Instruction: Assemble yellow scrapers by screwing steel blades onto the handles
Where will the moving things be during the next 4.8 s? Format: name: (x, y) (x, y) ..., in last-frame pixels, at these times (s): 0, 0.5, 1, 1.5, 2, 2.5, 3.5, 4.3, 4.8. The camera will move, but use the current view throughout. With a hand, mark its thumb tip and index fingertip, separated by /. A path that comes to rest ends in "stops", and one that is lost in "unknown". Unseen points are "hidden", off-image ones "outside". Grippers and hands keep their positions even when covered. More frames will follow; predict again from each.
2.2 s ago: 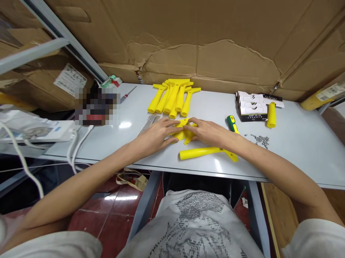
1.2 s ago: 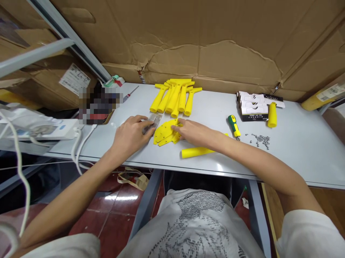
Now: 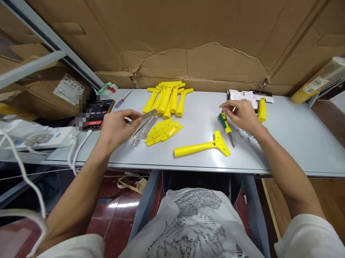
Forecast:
yellow scraper handle: (203, 147) (203, 147) (203, 147) (203, 147) (203, 147) (203, 147) (200, 134) stops
steel scraper blade: (149, 115) (223, 103) (224, 108) (220, 105) (215, 117) (221, 110) (217, 128) (210, 133) (210, 133)
left hand: (146, 118)/(145, 119) (220, 116)/(215, 113) (217, 121)/(212, 121) (211, 116)/(207, 121) (215, 124)/(212, 124) (213, 126)/(211, 124) (196, 135)/(206, 131) (196, 135)/(202, 132) (199, 139)/(206, 135)
right hand: (223, 110)/(219, 110) (222, 107)/(224, 112) (226, 103)/(224, 107) (219, 110)/(220, 104) (213, 114)/(219, 116) (220, 107)/(228, 112) (212, 127)/(213, 123) (210, 131)/(205, 128) (209, 132)/(207, 129)

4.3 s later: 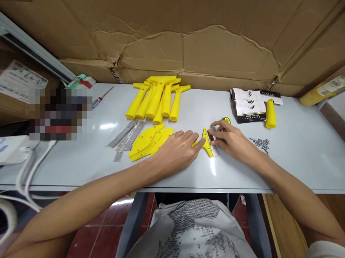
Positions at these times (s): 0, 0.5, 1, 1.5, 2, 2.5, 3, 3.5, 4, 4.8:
yellow scraper handle: (196, 144) (197, 145) (199, 146) (197, 145) (164, 160) (162, 159) (196, 145) (200, 143) (200, 144) (196, 143)
steel scraper blade: (212, 142) (212, 143) (211, 142) (210, 141) (210, 144) (210, 147) (211, 143) (211, 149) (213, 150) (212, 143)
yellow clamp plate: hidden hidden hidden hidden (169, 134) (198, 127) (233, 120) (213, 140) (209, 142) (207, 143)
left hand: (196, 146)/(202, 141) (199, 151)/(207, 145) (201, 153)/(210, 146) (199, 151)/(207, 145) (200, 154)/(208, 148) (201, 153)/(208, 146) (199, 150)/(208, 146) (198, 148)/(206, 145) (199, 149)/(204, 147) (198, 146)/(201, 146)
right hand: (212, 139)/(206, 135) (211, 141)/(208, 137) (248, 120)/(244, 121) (247, 115)/(245, 118) (177, 135)/(177, 140) (179, 122)/(182, 125) (226, 124)/(224, 120) (214, 141)/(205, 141) (212, 145)/(202, 141) (213, 158)/(206, 146)

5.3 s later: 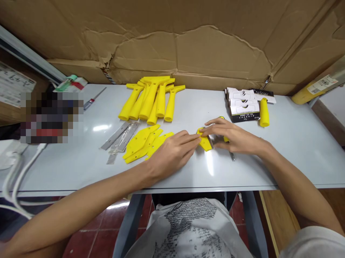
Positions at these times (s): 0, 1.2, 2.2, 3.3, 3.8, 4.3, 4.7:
yellow scraper handle: (198, 136) (176, 151) (185, 136) (170, 144) (168, 146) (172, 148) (175, 153)
steel scraper blade: (210, 140) (199, 122) (208, 126) (208, 142) (210, 142) (195, 120) (197, 120)
yellow clamp plate: (205, 140) (198, 129) (203, 130) (203, 142) (204, 141) (192, 127) (194, 128)
left hand: (196, 146)/(203, 143) (199, 134)/(195, 134) (203, 136)/(199, 132) (195, 152)/(201, 152) (197, 154)/(200, 152) (196, 136)/(181, 137) (198, 134)/(187, 134)
right hand: (212, 146)/(201, 138) (211, 134)/(207, 131) (209, 139)/(204, 132) (222, 135)/(222, 134) (209, 135)/(210, 131) (223, 127)/(227, 122) (208, 140)/(208, 134)

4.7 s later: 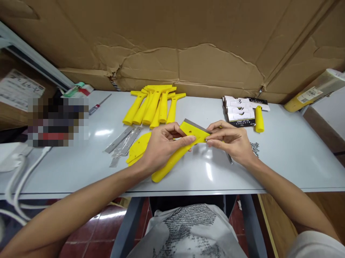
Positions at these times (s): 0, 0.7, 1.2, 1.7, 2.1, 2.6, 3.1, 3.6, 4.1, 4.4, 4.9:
yellow scraper handle: (177, 156) (176, 158) (176, 158) (173, 158) (196, 126) (178, 129) (176, 129) (175, 130) (171, 112) (168, 130) (172, 139)
steel scraper blade: (197, 126) (203, 136) (201, 133) (203, 132) (213, 116) (214, 120) (213, 129) (213, 132) (170, 161) (170, 161) (183, 165)
yellow clamp plate: (194, 133) (202, 141) (200, 138) (201, 138) (205, 122) (209, 129) (208, 133) (207, 132) (187, 146) (194, 146) (197, 144)
left hand: (198, 138)/(188, 139) (199, 144)/(190, 145) (198, 142)/(190, 142) (202, 144)/(197, 148) (213, 131)/(206, 121) (203, 137)/(211, 132) (197, 141)/(208, 139) (197, 139)/(208, 137) (180, 110)/(178, 96) (185, 109)/(180, 97) (194, 122)/(188, 111)
right hand: (207, 144)/(207, 139) (203, 153)/(201, 141) (203, 150)/(200, 141) (203, 147)/(202, 145) (211, 132)/(213, 131) (209, 136)/(215, 135) (212, 135)/(212, 134) (213, 132)/(212, 133) (199, 145)/(191, 143) (195, 150)/(187, 147) (194, 159)/(187, 159)

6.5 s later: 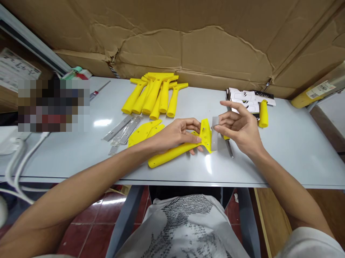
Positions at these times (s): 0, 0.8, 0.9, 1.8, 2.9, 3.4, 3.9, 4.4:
yellow scraper handle: (181, 149) (179, 149) (179, 150) (174, 149) (172, 150) (174, 153) (197, 140) (177, 154)
steel scraper blade: (215, 133) (209, 135) (208, 136) (201, 132) (201, 134) (204, 138) (206, 142) (206, 143)
yellow clamp plate: (196, 134) hidden hidden (209, 135) (209, 132) (209, 131) (210, 138) (212, 146)
left hand: (206, 141)/(204, 133) (204, 141)/(203, 133) (206, 142)/(202, 133) (202, 137)/(195, 131) (201, 139)/(197, 131) (205, 142)/(197, 126) (205, 146)/(200, 129) (207, 147)/(199, 126)
right hand: (213, 130)/(219, 105) (205, 131)/(209, 129) (204, 133)/(208, 131) (212, 136)/(205, 136) (210, 131)/(209, 117) (202, 132)/(205, 130) (200, 138)/(204, 138) (202, 140)/(203, 139)

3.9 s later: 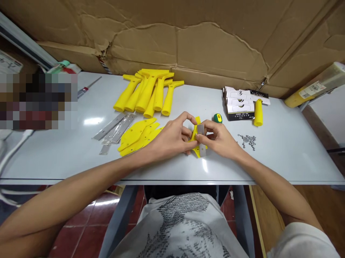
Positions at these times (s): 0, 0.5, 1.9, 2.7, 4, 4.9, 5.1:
yellow scraper handle: (193, 138) (172, 153) (168, 149) (171, 146) (165, 133) (186, 142) (185, 143)
steel scraper blade: (202, 140) (202, 142) (201, 134) (203, 131) (197, 115) (211, 139) (211, 140)
yellow clamp plate: (206, 136) (208, 144) (197, 133) (197, 132) (190, 116) (205, 139) (204, 140)
left hand: (200, 145)/(196, 127) (202, 146)/(195, 125) (197, 138)/(193, 122) (202, 139)/(201, 124) (193, 123)/(184, 109) (203, 144)/(196, 130) (202, 145)/(196, 131)
right hand: (195, 137)/(200, 137) (197, 139)/(199, 138) (196, 138)/(198, 130) (194, 136)/(201, 132) (205, 131)/(204, 135) (201, 134)/(204, 135) (201, 136)/(203, 136)

